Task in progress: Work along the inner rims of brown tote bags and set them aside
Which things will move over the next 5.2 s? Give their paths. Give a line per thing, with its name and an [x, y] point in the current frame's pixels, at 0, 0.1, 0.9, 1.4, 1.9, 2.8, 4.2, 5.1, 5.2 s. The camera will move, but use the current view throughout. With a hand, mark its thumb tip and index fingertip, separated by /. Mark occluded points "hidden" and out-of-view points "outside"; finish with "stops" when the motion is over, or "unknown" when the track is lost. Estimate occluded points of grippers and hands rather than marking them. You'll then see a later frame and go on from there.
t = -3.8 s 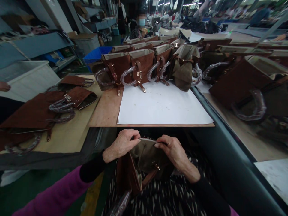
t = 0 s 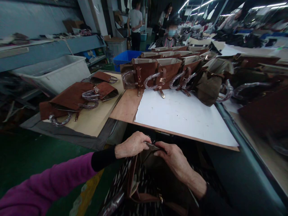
brown tote bag: [151, 180] [151, 180] [148, 181] [149, 182] [151, 182] [152, 183] [149, 172] [151, 170] [151, 169]
left hand: [148, 147]/[151, 151] [148, 147]/[152, 149] [148, 146]/[152, 148] [152, 146]/[152, 148] [152, 146]/[152, 149] [151, 145]/[152, 150] [128, 141]/[134, 140] [140, 138]/[142, 139] [140, 137]/[142, 139]
right hand: [158, 152]/[154, 148] [159, 150]/[152, 145] [155, 148]/[153, 152] [156, 146]/[159, 149] [153, 147]/[155, 150] [163, 163]/[159, 145] [157, 147]/[157, 149] [163, 147]/[163, 149] [163, 147]/[162, 149]

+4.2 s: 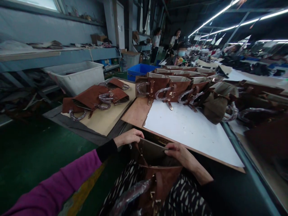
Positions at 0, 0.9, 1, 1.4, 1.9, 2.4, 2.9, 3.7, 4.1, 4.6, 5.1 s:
brown tote bag: [155, 174] [157, 173] [157, 173] [160, 173] [160, 172] [160, 173] [164, 177] [161, 179] [161, 177] [161, 178] [158, 179]
left hand: [138, 142]/[144, 143] [149, 142]/[151, 143] [149, 141]/[150, 143] [155, 147]/[157, 142] [155, 142]/[158, 145] [164, 146]/[161, 149] [164, 153]/[164, 157] [163, 153]/[163, 157] [155, 147]/[152, 152] [157, 149]/[154, 156] [150, 149]/[150, 154]
right hand: [164, 152]/[164, 155] [170, 154]/[169, 156] [170, 154]/[168, 156] [170, 154]/[169, 156] [172, 155]/[170, 157] [171, 155]/[171, 158] [174, 159]/[172, 162] [168, 155]/[165, 160] [168, 153]/[167, 160] [160, 152]/[159, 159] [161, 154]/[162, 162]

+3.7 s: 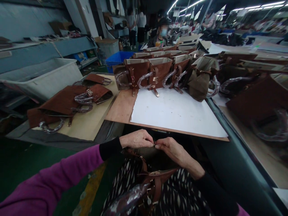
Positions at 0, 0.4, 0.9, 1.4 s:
left hand: [152, 146]/[153, 149] [142, 142]/[141, 147] [145, 143]/[142, 151] [138, 146]/[139, 150]
right hand: [157, 146]/[155, 152] [157, 144]/[157, 151] [149, 145]/[149, 152] [151, 146]/[153, 154]

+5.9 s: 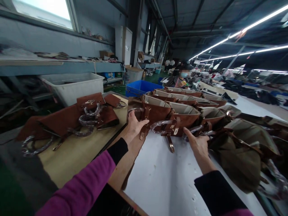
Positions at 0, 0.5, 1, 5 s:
brown tote bag: hidden [155, 115] [153, 122] [148, 200]
brown tote bag: [181, 120] [184, 122] [188, 124] [206, 166]
brown tote bag: [211, 123] [210, 125] [209, 127] [276, 197]

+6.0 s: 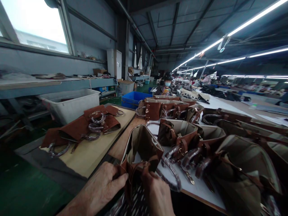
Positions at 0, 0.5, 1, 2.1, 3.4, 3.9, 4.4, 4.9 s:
brown tote bag: [140, 157] [144, 175] outside outside outside outside outside outside
right hand: [152, 178]/[148, 183] [154, 173]/[157, 161] outside/[172, 203] outside outside outside/[161, 213] [163, 211]/[159, 210] [166, 211]/[161, 211]

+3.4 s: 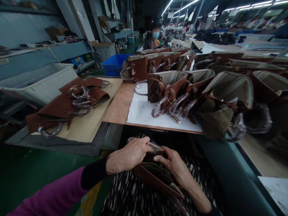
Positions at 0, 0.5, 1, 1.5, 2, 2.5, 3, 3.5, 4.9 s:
brown tote bag: [155, 171] [156, 173] [151, 165] [145, 163] [146, 162] [148, 162] [151, 163] [151, 165] hidden
left hand: [146, 150]/[149, 156] [145, 148]/[143, 154] [140, 143]/[138, 146] [134, 143]/[142, 136] [137, 144]/[144, 139] [141, 141]/[144, 140] [142, 141]/[145, 142] [142, 142]/[146, 143] unknown
right hand: [155, 156]/[154, 153] [156, 152]/[154, 146] [155, 145]/[153, 145] [157, 144]/[154, 145] [163, 144]/[159, 145] [164, 144]/[161, 148] [165, 144]/[162, 144] [152, 142]/[151, 146] unknown

